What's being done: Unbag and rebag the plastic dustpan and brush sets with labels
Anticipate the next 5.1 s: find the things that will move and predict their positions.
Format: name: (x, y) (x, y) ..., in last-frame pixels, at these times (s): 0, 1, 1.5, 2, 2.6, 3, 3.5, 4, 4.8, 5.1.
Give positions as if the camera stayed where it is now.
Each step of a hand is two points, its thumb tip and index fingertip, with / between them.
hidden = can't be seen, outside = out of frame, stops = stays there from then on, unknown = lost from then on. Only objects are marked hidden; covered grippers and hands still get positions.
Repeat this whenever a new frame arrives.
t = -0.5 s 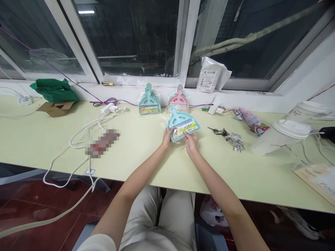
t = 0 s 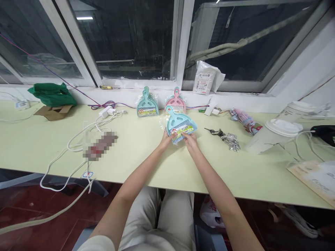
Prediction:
blue dustpan and brush set in bag: (180, 125) (179, 123) (169, 129) (178, 127) (171, 131) (174, 132) (176, 133) (173, 132) (183, 128) (178, 125)
left hand: (177, 133)/(174, 125) (163, 123)/(174, 124) (172, 130)/(176, 133) (175, 132)/(174, 129) (167, 134)/(168, 133) (171, 139)/(172, 135) (172, 141)/(172, 134) (169, 139)/(169, 136) (176, 138)/(175, 128) (165, 129)/(166, 128)
right hand: (181, 132)/(185, 130) (181, 131)/(184, 128) (173, 136)/(176, 134) (180, 133)/(183, 132) (180, 138)/(178, 136) (183, 136)/(184, 134) (189, 131)/(190, 131) (185, 135)/(183, 135) (191, 134)/(192, 130) (184, 133)/(189, 129)

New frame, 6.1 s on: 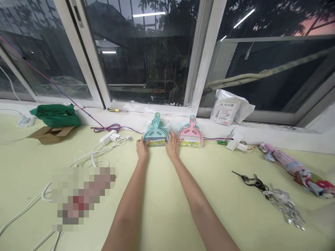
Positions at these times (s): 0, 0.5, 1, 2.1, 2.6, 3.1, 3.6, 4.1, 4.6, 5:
pink dustpan: (191, 134) (190, 134) (195, 140) (189, 175) (191, 178) (203, 173) (193, 177) (199, 186) (205, 185) (208, 187)
pink brush with white bristles: (191, 136) (190, 135) (195, 141) (190, 177) (192, 179) (204, 174) (194, 178) (199, 189) (204, 193) (203, 194)
yellow-green paper label: (189, 143) (188, 143) (194, 149) (198, 190) (204, 191) (214, 184) (216, 182) (265, 201) stops
clear plastic bag: (191, 135) (190, 135) (195, 140) (189, 175) (184, 176) (119, 155) (120, 161) stops
left hand: (147, 142)/(144, 136) (150, 144)/(141, 136) (152, 154)/(148, 145) (183, 180)/(178, 172) (174, 172)/(174, 175) (114, 156)/(97, 156) (190, 176)/(186, 169) (191, 182)/(190, 175) (199, 189)/(203, 180) (205, 199)/(203, 180)
right hand: (164, 141)/(167, 133) (197, 140)/(204, 138) (211, 150)/(212, 146) (201, 191)/(201, 183) (204, 189)/(205, 181) (213, 183)/(218, 182) (217, 177)/(218, 184) (227, 179)/(221, 181) (214, 184)/(210, 185) (209, 187)/(212, 186)

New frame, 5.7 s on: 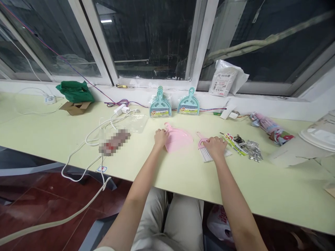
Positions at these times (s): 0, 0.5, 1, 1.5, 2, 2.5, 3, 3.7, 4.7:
pink dustpan: (178, 139) (195, 148) (194, 147) (196, 143) (192, 136) (178, 128) (179, 129) (184, 130) (190, 132)
pink brush with white bristles: (207, 149) (196, 147) (196, 147) (196, 143) (193, 138) (178, 129) (181, 130) (184, 130) (190, 132)
yellow-green paper label: (234, 145) (234, 145) (234, 145) (234, 145) (234, 145) (199, 136) (205, 129) (189, 133) (195, 133)
clear plastic bag: (131, 122) (131, 122) (131, 122) (131, 122) (131, 122) (131, 122) (131, 122) (131, 122) (146, 126)
left hand: (167, 133)/(166, 132) (184, 140)/(184, 143) (182, 140)/(183, 141) (184, 139)/(186, 141) (193, 138)/(192, 132) (176, 128)/(173, 125) (178, 128)/(175, 126) (184, 136)/(181, 127) (150, 135)/(154, 133)
right hand: (206, 142)/(209, 142) (190, 141)/(190, 140) (187, 141)/(187, 141) (189, 140)/(189, 138) (206, 133)/(204, 130) (195, 139)/(194, 136) (204, 131)/(204, 126) (191, 135)/(198, 128) (197, 137)/(201, 133)

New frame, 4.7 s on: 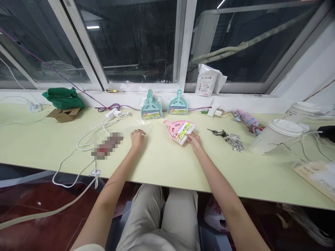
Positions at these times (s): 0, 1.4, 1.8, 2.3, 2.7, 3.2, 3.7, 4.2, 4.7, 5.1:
pink dustpan: (179, 130) (171, 135) (177, 130) (178, 125) stops
pink brush with white bristles: (179, 130) (171, 135) (177, 130) (178, 125) stops
yellow-green paper label: (184, 131) (175, 136) (180, 132) (182, 128) (182, 129) (181, 131) (186, 134) (183, 130) (184, 128) (183, 130)
clear plastic bag: (138, 128) (154, 126) (157, 128) (158, 121) (167, 123) (169, 124) (176, 123) stops
left hand: (142, 136)/(146, 135) (161, 136)/(164, 128) (170, 132)/(176, 124) (158, 125)/(150, 123) (173, 129)/(172, 124) (176, 134)/(169, 124) (180, 137)/(173, 125) (177, 134)/(169, 123) (181, 135)/(165, 123) (174, 132)/(164, 125)
right hand: (186, 135)/(189, 131) (177, 138)/(180, 133) (182, 134)/(184, 131) (184, 132)/(188, 129) (183, 133)/(186, 128) (183, 133)/(186, 131) (190, 129)/(188, 130) (183, 133)/(185, 130) (184, 131)/(187, 129) (182, 133)/(184, 130)

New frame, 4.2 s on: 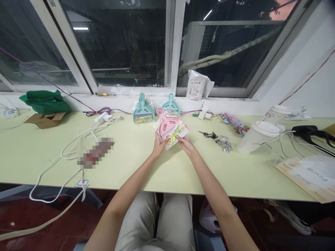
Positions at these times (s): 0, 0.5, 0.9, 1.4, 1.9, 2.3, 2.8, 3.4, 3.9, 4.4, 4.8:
pink dustpan: (171, 129) (173, 127) (171, 128) (179, 126) (171, 129) (170, 130) (159, 130) (160, 132) (161, 133) (162, 134) (166, 135)
pink brush with white bristles: (172, 130) (173, 128) (171, 129) (179, 127) (172, 130) (170, 131) (159, 131) (161, 132) (161, 133) (162, 134) (166, 135)
yellow-green paper label: (176, 134) (177, 132) (175, 134) (181, 132) (175, 135) (173, 135) (162, 134) (163, 135) (163, 136) (165, 137) (168, 139)
clear plastic bag: (169, 128) (171, 126) (170, 128) (180, 128) (172, 132) (170, 134) (160, 134) (162, 135) (162, 135) (163, 135) (166, 136)
left hand: (170, 138)/(162, 127) (173, 138)/(158, 127) (167, 136)/(156, 129) (172, 141)/(178, 142) (161, 132)/(165, 130) (165, 138)/(166, 133) (156, 135)/(154, 130) (157, 136)/(157, 130) (156, 137)/(159, 132) (158, 138)/(160, 133) (163, 140)/(163, 136)
right hand: (176, 136)/(177, 133) (177, 134)/(179, 132) (174, 136)/(177, 133) (181, 134)/(184, 131) (174, 137)/(177, 134) (172, 138)/(176, 134) (173, 143)/(167, 140) (179, 140)/(176, 138) (177, 140)/(176, 141) (179, 137)/(178, 138) (180, 136)/(180, 137)

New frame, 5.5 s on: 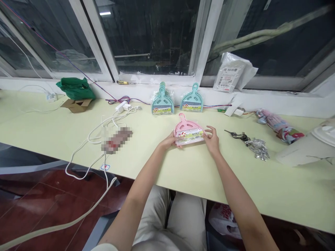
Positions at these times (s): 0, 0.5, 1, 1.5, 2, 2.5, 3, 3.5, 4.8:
pink dustpan: (188, 131) (193, 128) (191, 127) (192, 127) (188, 125) (180, 122) (159, 104) stops
pink brush with white bristles: (188, 132) (193, 129) (192, 129) (192, 129) (188, 126) (180, 123) (159, 105) stops
yellow-green paper label: (189, 137) (193, 135) (192, 134) (192, 135) (187, 132) (179, 128) (160, 110) stops
clear plastic bag: (188, 132) (193, 129) (191, 128) (192, 128) (188, 126) (180, 122) (159, 105) stops
blue dustpan and brush set in bag: (192, 101) (192, 101) (192, 101) (192, 101) (192, 101) (192, 101) (192, 101) (191, 99) (178, 126)
left hand: (185, 139)/(184, 130) (185, 134)/(176, 122) (184, 137)/(182, 136) (184, 135)/(183, 135) (177, 133)/(169, 122) (170, 127)/(168, 124) (152, 110)/(147, 108) (149, 109)/(143, 104) (175, 128)/(171, 121)
right hand: (202, 134)/(205, 128) (204, 135)/(204, 132) (203, 135)/(204, 131) (203, 135)/(204, 131) (197, 136)/(200, 129) (190, 132)/(190, 127) (167, 109)/(170, 101) (197, 105)/(202, 103) (188, 132)/(187, 136)

